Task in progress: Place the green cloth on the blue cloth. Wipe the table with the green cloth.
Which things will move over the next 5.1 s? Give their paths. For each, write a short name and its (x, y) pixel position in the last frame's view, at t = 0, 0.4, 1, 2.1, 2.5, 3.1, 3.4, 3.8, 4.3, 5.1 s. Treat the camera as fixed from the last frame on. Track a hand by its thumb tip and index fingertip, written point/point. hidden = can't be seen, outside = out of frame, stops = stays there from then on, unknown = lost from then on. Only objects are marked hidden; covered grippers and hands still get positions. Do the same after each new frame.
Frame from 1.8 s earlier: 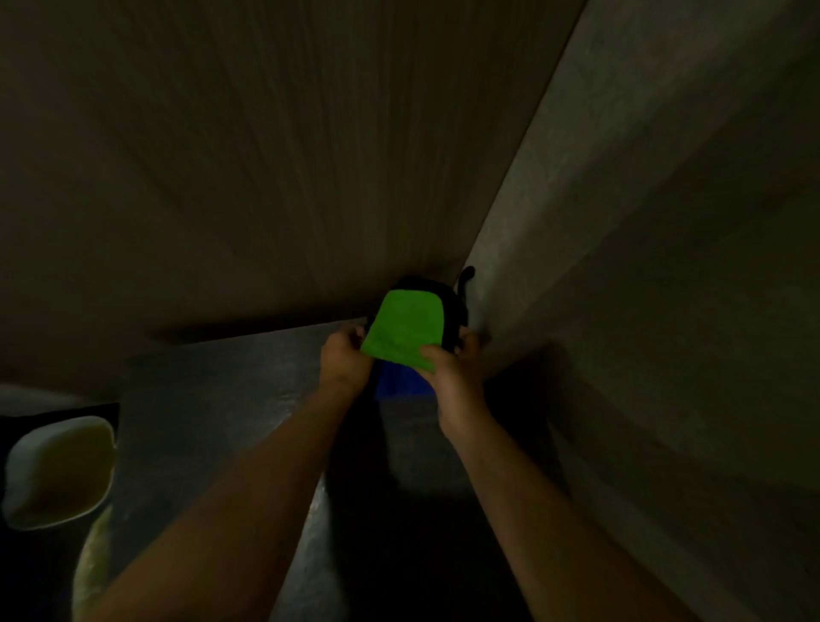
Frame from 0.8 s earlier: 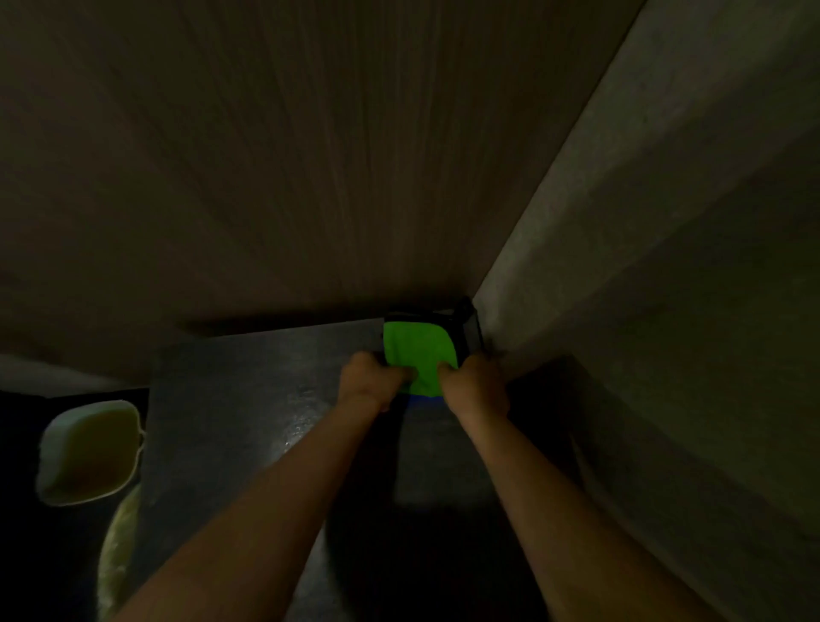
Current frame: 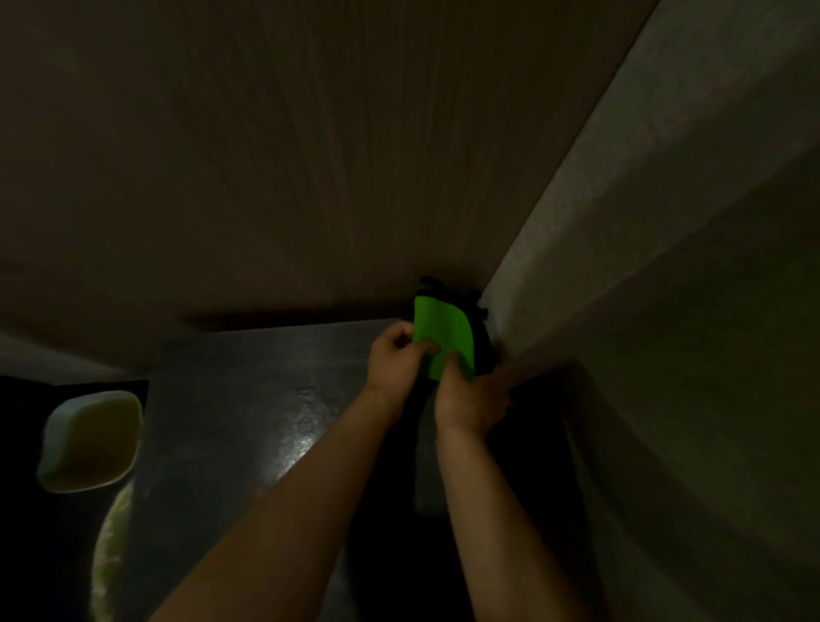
green cloth with black trim: (445, 335) (312, 365) (233, 403) (239, 389) (237, 391) (179, 361) (179, 355) (281, 349) (357, 346) (358, 417)
left hand: (430, 353)/(428, 347) (293, 391)/(308, 351) (259, 459)/(263, 401) (224, 433)/(220, 388) (236, 442)/(236, 394) (166, 404)/(175, 354) (160, 397)/(171, 345) (274, 382)/(277, 341) (354, 375)/(354, 330) (353, 455)/(353, 403)
right hand: (458, 354)/(504, 364) (339, 363)/(372, 344) (345, 392)/(366, 350) (243, 428)/(226, 380) (244, 408)/(235, 363) (185, 389)/(183, 343) (190, 384)/(187, 339) (295, 373)/(291, 333) (373, 378)/(365, 329) (366, 455)/(364, 401)

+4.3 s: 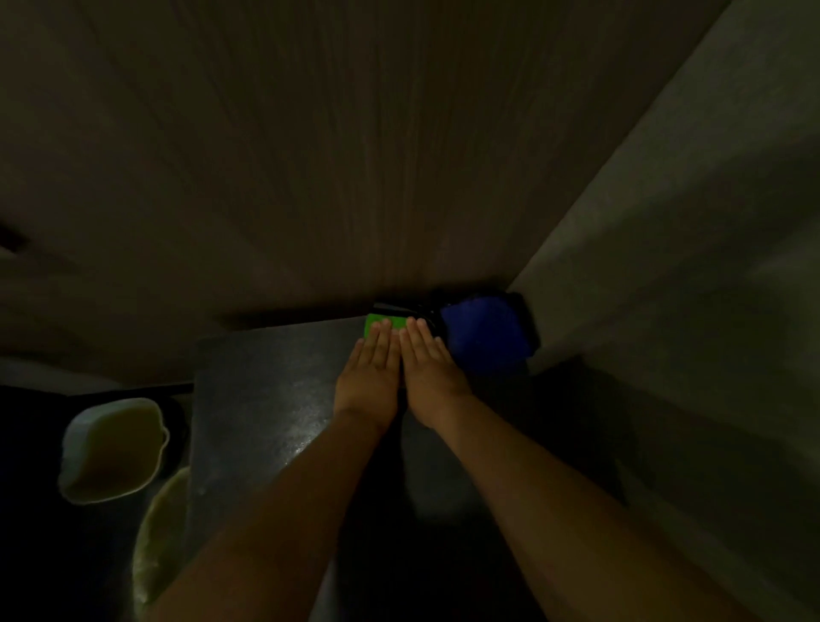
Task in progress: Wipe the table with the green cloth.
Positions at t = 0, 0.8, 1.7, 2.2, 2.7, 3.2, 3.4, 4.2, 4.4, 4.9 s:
green cloth with black trim: (398, 336) (406, 405) (217, 424) (221, 489) (287, 465) (447, 422) (489, 406) (503, 465) (459, 480) (284, 514)
left hand: (397, 364)/(395, 320) (405, 442)/(402, 391) (211, 474)/(206, 419) (226, 569)/(216, 498) (291, 507)/(272, 456) (447, 456)/(439, 408) (490, 444)/(481, 395) (496, 507)/(498, 453) (445, 526)/(452, 469) (266, 567)/(269, 506)
right hand: (416, 367)/(404, 319) (417, 442)/(410, 389) (232, 455)/(222, 404) (230, 530)/(225, 472) (302, 488)/(289, 442) (470, 449)/(448, 406) (508, 433)/(491, 393) (513, 501)/(508, 450) (465, 520)/(464, 464) (292, 557)/(293, 502)

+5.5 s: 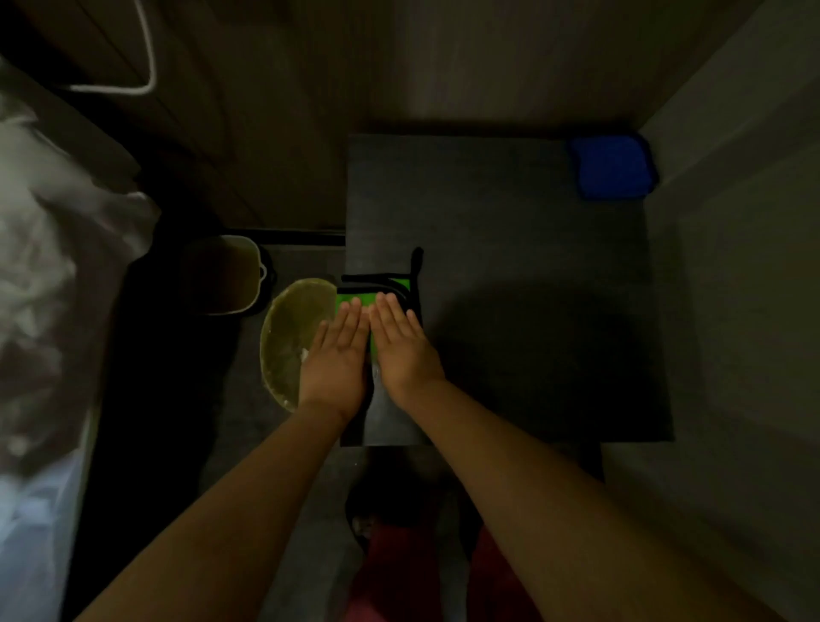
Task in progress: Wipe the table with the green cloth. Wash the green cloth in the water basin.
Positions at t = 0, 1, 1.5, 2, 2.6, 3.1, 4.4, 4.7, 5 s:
green cloth with black trim: (373, 310) (466, 392) (593, 389) (630, 358) (472, 326) (362, 306) (288, 294) (337, 270) (452, 238)
left hand: (364, 350)/(362, 300) (452, 433)/(466, 384) (586, 422)/(598, 375) (623, 391)/(633, 345) (448, 361)/(463, 314) (336, 337)/(348, 291) (271, 277)/(291, 281) (323, 247)/(327, 242) (428, 232)/(427, 221)
right hand: (383, 338)/(374, 297) (479, 448)/(465, 397) (605, 448)/(589, 409) (628, 412)/(630, 363) (480, 348)/(474, 308) (366, 338)/(364, 293) (306, 286)/(309, 254) (361, 259)/(364, 251) (479, 234)/(480, 219)

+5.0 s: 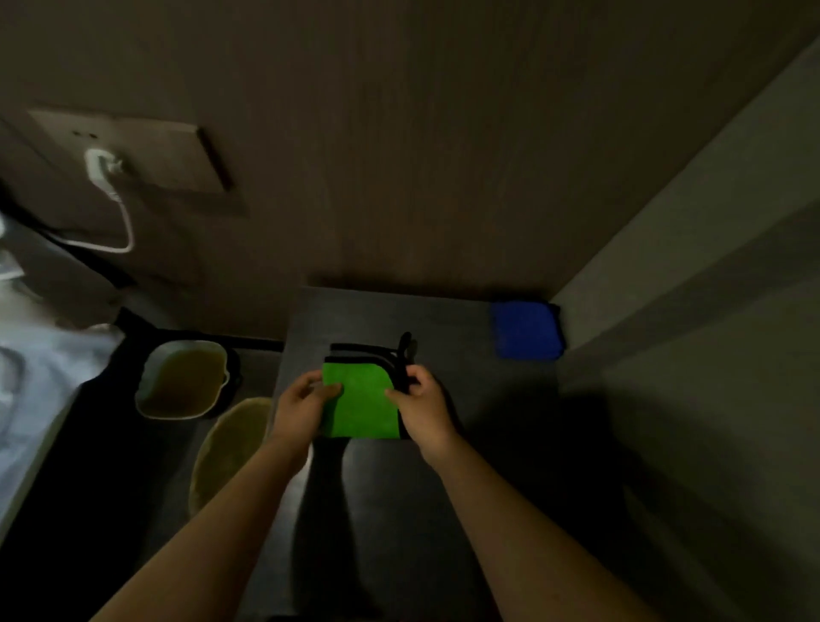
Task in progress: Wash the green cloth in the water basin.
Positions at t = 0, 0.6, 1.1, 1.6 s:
green cloth with black trim: (361, 396) (514, 337) (521, 321) (524, 319)
left hand: (340, 390)/(339, 381) (486, 335)/(492, 327) (503, 321)/(500, 311) (507, 330)/(497, 323)
right hand: (387, 394)/(391, 378) (549, 334)/(553, 312) (542, 308)/(553, 299) (536, 360)/(530, 338)

